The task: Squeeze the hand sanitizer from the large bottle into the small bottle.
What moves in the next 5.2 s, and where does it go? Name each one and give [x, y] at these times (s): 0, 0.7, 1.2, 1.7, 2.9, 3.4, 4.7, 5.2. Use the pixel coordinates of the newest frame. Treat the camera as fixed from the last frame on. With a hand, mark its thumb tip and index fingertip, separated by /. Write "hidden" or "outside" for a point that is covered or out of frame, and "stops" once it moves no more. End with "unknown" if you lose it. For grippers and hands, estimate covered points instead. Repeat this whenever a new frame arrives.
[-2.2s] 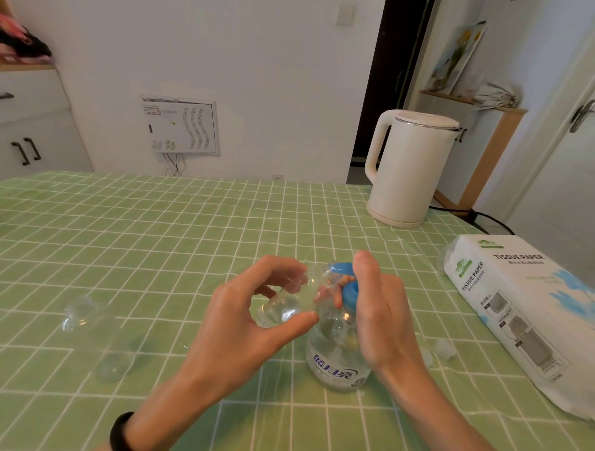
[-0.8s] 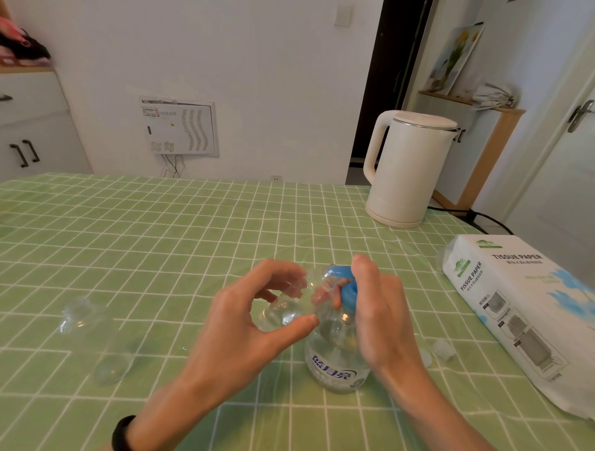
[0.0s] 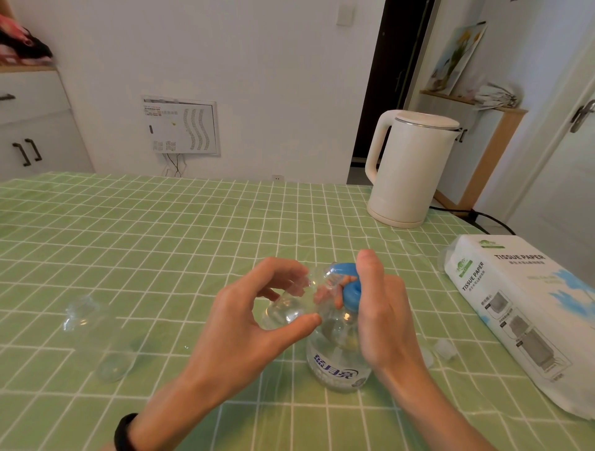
right hand: [365, 250]/[341, 312] [360, 260]/[338, 309] [359, 260]/[341, 309] [364, 256]/[345, 309] [358, 260]/[342, 309] [367, 230]/[332, 311] [363, 194]/[341, 244] [348, 247]/[343, 275]

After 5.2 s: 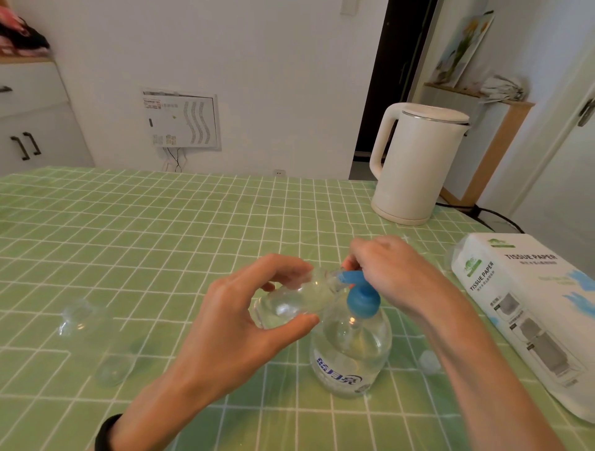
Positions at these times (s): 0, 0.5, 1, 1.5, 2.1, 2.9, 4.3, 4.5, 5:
right hand: [354, 247]/[349, 276] [351, 248]/[358, 280] [350, 237]/[359, 264] [353, 237]/[369, 266] [353, 241]/[376, 268] [348, 247]/[380, 275] [349, 252]/[378, 281] [353, 237]/[380, 265] [351, 240]/[380, 267]

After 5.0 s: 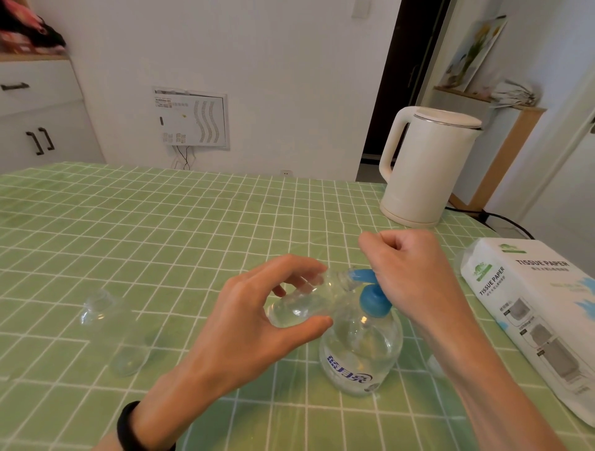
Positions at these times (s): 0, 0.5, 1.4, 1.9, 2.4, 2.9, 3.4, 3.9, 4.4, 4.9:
right hand: [364, 241]/[394, 268] [363, 248]/[395, 273] [367, 241]/[397, 272] [369, 239]/[399, 269] [367, 240]/[394, 271] [369, 240]/[396, 277] [367, 242]/[397, 276] [366, 246]/[397, 277] stops

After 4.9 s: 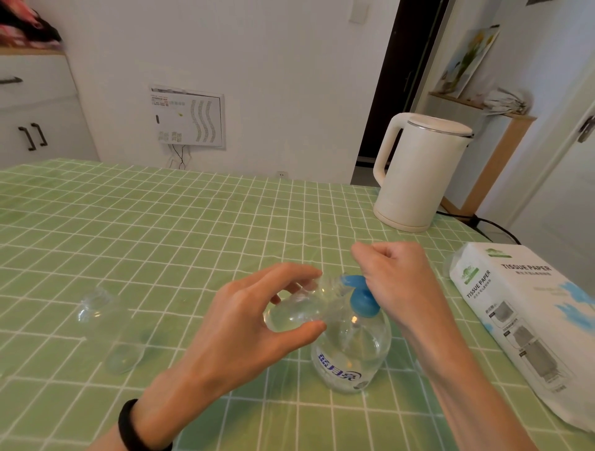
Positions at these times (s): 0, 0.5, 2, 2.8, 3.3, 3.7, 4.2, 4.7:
right hand: [357, 254]/[385, 282] [357, 249]/[385, 275] [358, 243]/[383, 281] [356, 255]/[387, 277] [355, 248]/[390, 272] [357, 240]/[385, 271] [358, 245]/[386, 277] [354, 252]/[381, 284]

